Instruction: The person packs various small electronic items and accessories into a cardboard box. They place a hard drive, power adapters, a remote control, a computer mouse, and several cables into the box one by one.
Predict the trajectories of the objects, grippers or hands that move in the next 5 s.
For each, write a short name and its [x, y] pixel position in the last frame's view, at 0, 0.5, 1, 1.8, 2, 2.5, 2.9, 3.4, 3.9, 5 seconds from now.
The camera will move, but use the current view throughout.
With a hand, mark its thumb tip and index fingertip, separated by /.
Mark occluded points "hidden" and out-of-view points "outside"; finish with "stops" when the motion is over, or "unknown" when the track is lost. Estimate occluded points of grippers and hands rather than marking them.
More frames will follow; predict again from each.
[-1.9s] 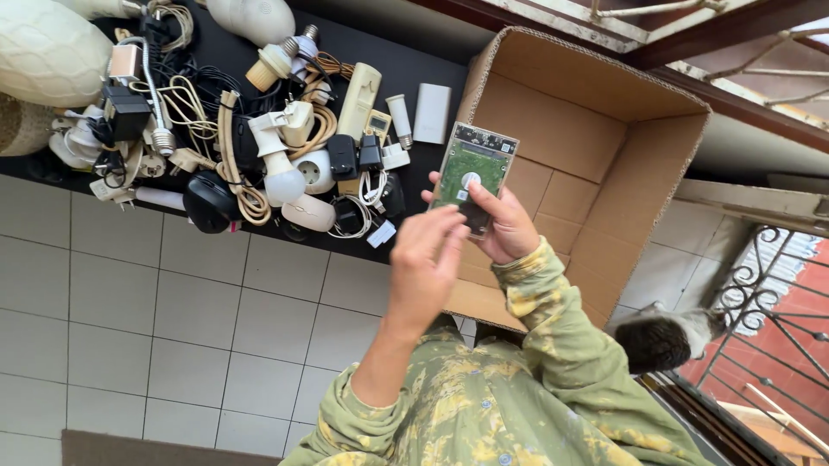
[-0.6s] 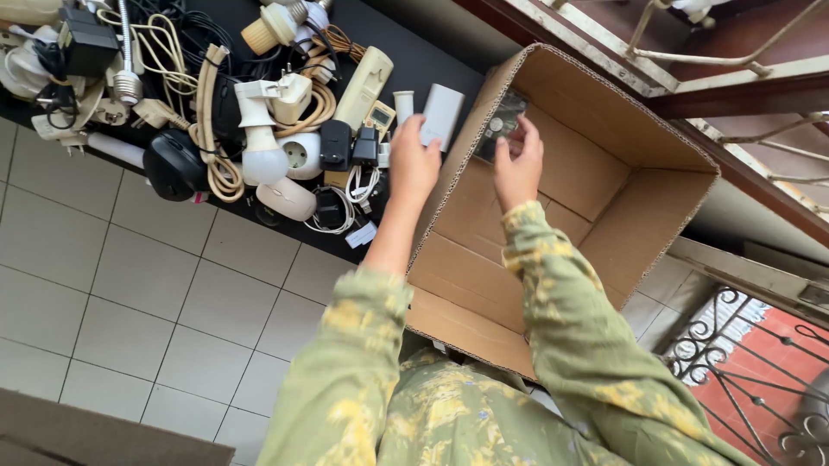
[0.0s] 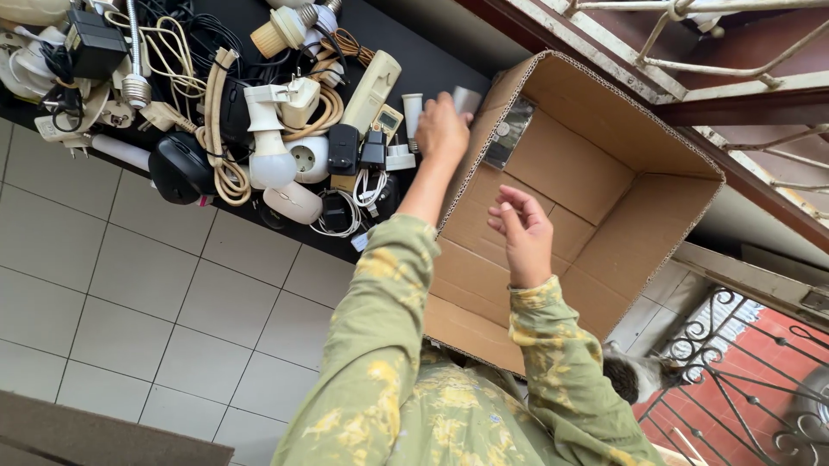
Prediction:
white power bank: [462, 104] [488, 195] [509, 134] [501, 126] stops
large black power adapter: [342, 149] [342, 149] [342, 149] [342, 149] [325, 149] [364, 203] [408, 210] [435, 227] [444, 231] [608, 190]
small black charger plug: [373, 150] [373, 150] [373, 150] [373, 150] [373, 150] [373, 150] [373, 150] [366, 144] [400, 214] [572, 184]
left hand: [468, 114]/[445, 104] [476, 196]/[464, 163] [451, 235]/[449, 218] [346, 193]/[303, 183] [338, 168]/[298, 157] [344, 224]/[326, 205] [384, 245]/[373, 211] [367, 169]/[340, 146] [395, 253]/[397, 216] [609, 213]/[590, 184]
right hand: [505, 204]/[502, 189] [493, 211]/[490, 185] [505, 146]/[512, 137] [462, 189]/[495, 160] [413, 239]/[420, 214] [387, 229]/[390, 204] [401, 220]/[415, 194] [437, 232]/[434, 210] [456, 236]/[450, 216] [632, 209]/[620, 200]

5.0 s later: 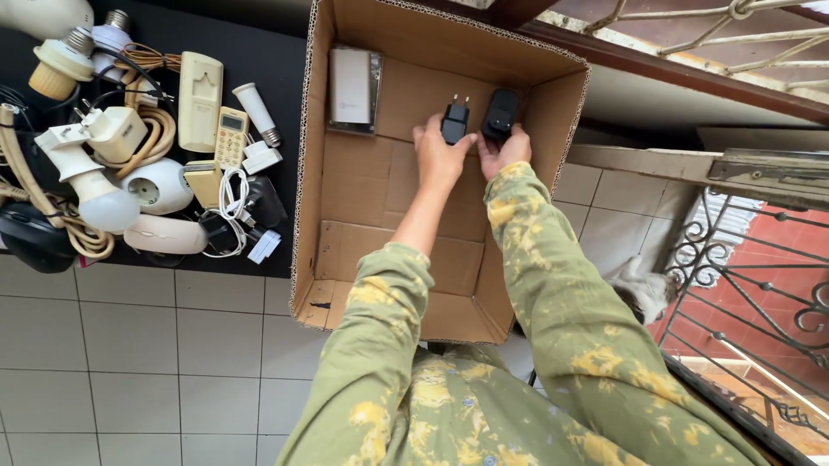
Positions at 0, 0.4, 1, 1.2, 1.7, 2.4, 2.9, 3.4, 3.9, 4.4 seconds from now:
large black power adapter: [500, 114] [503, 117] [515, 107] stops
small black charger plug: [455, 122] [479, 112] [477, 112] [470, 109] [495, 99] stops
bundled white USB cable: [233, 197] [233, 197] [233, 197] [233, 197] [233, 197] [246, 194] [243, 197] [277, 203] stops
white plug adapter: [262, 157] [262, 157] [262, 157] [262, 157] [262, 157] [262, 157] [262, 157] [281, 155] [288, 174] [470, 140]
left hand: [473, 139]/[445, 116] [481, 123]/[463, 95] [470, 110]/[490, 79] [483, 119]/[462, 89] [491, 112]/[481, 90] [245, 229]/[209, 217] [223, 228]/[206, 220] [249, 186]/[228, 164] [249, 205]/[220, 173] [351, 226]/[334, 186]
right hand: [517, 125]/[507, 120] [497, 151]/[509, 141] [500, 140]/[491, 136] [509, 136]/[495, 136] [505, 137]/[503, 120] [358, 229]/[351, 212] [270, 244]/[265, 227] [277, 245]/[272, 228] [306, 226]/[309, 198] [432, 142]/[457, 131]

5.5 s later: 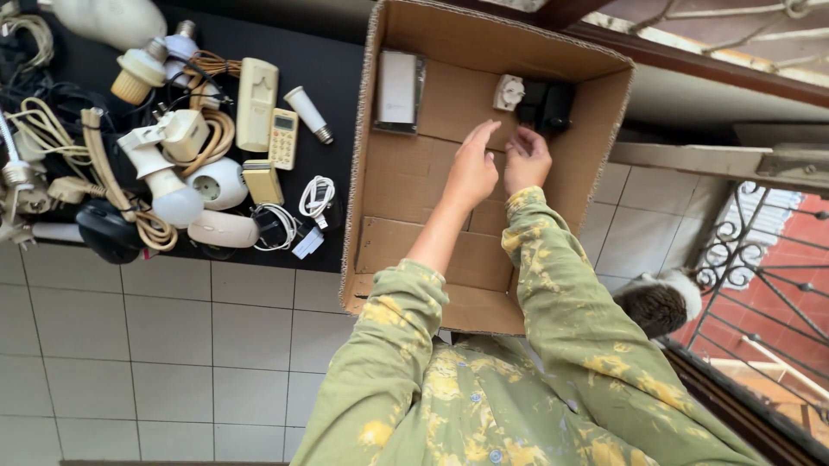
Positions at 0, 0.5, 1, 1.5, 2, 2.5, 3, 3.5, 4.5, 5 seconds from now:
small gold box: [263, 183] [263, 183] [263, 183] [255, 170] [266, 193] [280, 175] [301, 161] [308, 164] [315, 154] [315, 154]
pale blue and black travel adapter: [307, 242] [307, 242] [307, 242] [307, 242] [307, 242] [307, 242] [305, 241] [283, 252] [294, 233] [301, 217]
black USB wall charger: [269, 227] [269, 227] [269, 227] [269, 227] [269, 227] [269, 227] [269, 227] [269, 227] [264, 217] [248, 217]
left hand: [485, 156]/[493, 124] [448, 218]/[445, 209] [237, 217]/[217, 209] [236, 180]/[209, 167] [207, 219]/[178, 187] [185, 259]/[177, 257] [262, 259]/[250, 249] [245, 270]/[236, 257] [250, 229]/[214, 222] [214, 243]/[201, 210]
right hand: [510, 143]/[521, 128] [445, 174]/[444, 160] [284, 232]/[278, 225] [254, 209]/[256, 197] [229, 199]/[241, 176] [240, 177]/[254, 162] [280, 155]/[287, 146] [287, 153]/[297, 147] [249, 229]/[259, 216] [276, 213]/[279, 197]

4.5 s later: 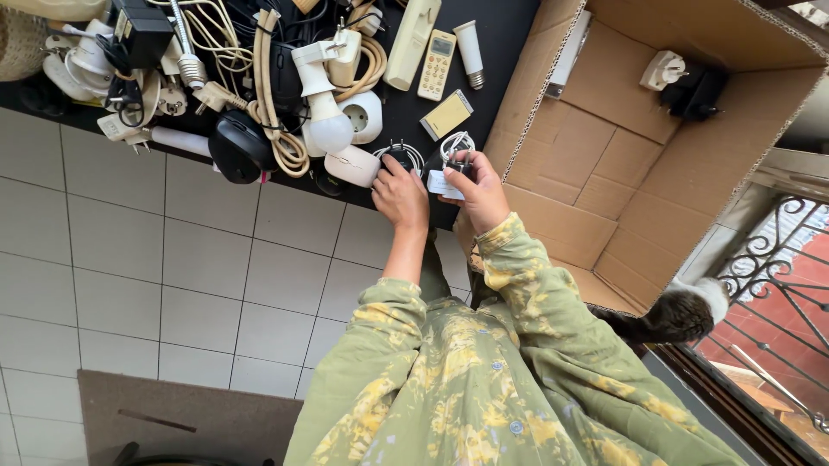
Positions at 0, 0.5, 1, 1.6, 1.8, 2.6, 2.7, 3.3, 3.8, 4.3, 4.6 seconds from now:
pale blue and black travel adapter: [447, 183] [473, 168] [653, 144] [644, 103] [649, 64] [661, 66] [664, 66] [665, 55] stops
black USB wall charger: [400, 160] [434, 158] [563, 156] [615, 138] [617, 133] [655, 49] [660, 46] [650, 37] stops
white LED light bulb: [330, 127] [330, 127] [330, 127] [330, 127] [330, 127] [330, 127] [330, 127] [330, 127] [362, 106] [369, 104] [425, 138]
white plug-in bulb socket: [312, 69] [312, 69] [312, 69] [312, 69] [312, 69] [312, 69] [312, 69] [312, 69] [349, 50] [383, 59] [474, 135]
left hand: [414, 171]/[384, 157] [467, 179]/[452, 142] [656, 173]/[647, 135] [728, 147]/[710, 117] [736, 136]/[716, 106] [702, 51]/[732, 11] [704, 52]/[730, 9] [593, 153]/[595, 136] [380, 100]/[343, 101] [379, 96]/[349, 78] [446, 149]/[438, 89]
right hand: [450, 170]/[456, 158] [523, 159]/[514, 143] [691, 143]/[717, 139] [718, 110]/[754, 91] [734, 74]/[774, 43] [733, 66]/[755, 36] [737, 67]/[764, 32] [614, 150]/[607, 134] [465, 155]/[455, 144] [464, 102]/[446, 96] [473, 101]/[461, 115]

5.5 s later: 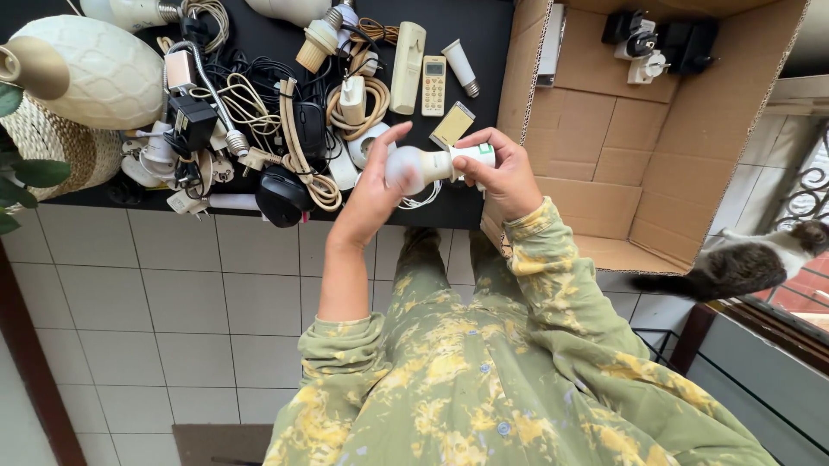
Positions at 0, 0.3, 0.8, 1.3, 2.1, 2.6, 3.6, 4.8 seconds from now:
white LED light bulb: [413, 170] [420, 172] [434, 161] [389, 147] outside outside outside outside
white plug-in bulb socket: [473, 159] [482, 157] [493, 142] [451, 125] [256, 16] [241, 0] outside [663, 87]
left hand: [409, 175]/[411, 139] [401, 141]/[423, 149] [451, 164]/[439, 130] [379, 121]/[384, 112] outside outside [251, 0]/outside [602, 139]/[597, 111]
right hand: [458, 163]/[461, 151] [471, 166]/[474, 145] [494, 159]/[493, 132] [441, 141]/[439, 111] [209, 4]/outside outside outside [676, 95]/[676, 94]

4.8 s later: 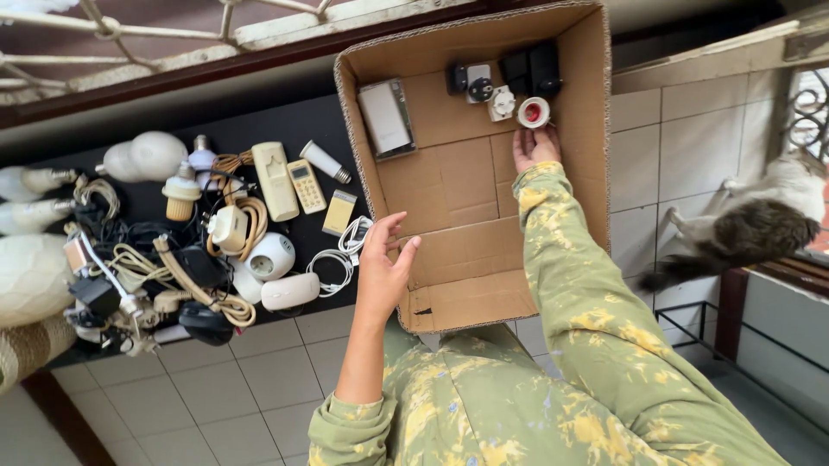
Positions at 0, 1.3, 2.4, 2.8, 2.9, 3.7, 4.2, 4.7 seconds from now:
large cream remote control: [275, 181] [275, 181] [289, 190] [316, 246] [319, 243] [327, 238] stops
left hand: [417, 240]/[405, 215] [310, 246]/[298, 240] [277, 226]/[255, 226] [302, 281]/[282, 281] [300, 280]/[282, 280] [155, 331]/[150, 327] [223, 327]/[218, 321] [85, 388]/[91, 396]
right hand: [542, 121]/[546, 118] [422, 246]/[419, 236] [295, 277]/[299, 263] [304, 289]/[307, 276] [310, 294]/[312, 283] [270, 297]/[273, 286] [275, 299]/[277, 291] [189, 349]/[192, 342]

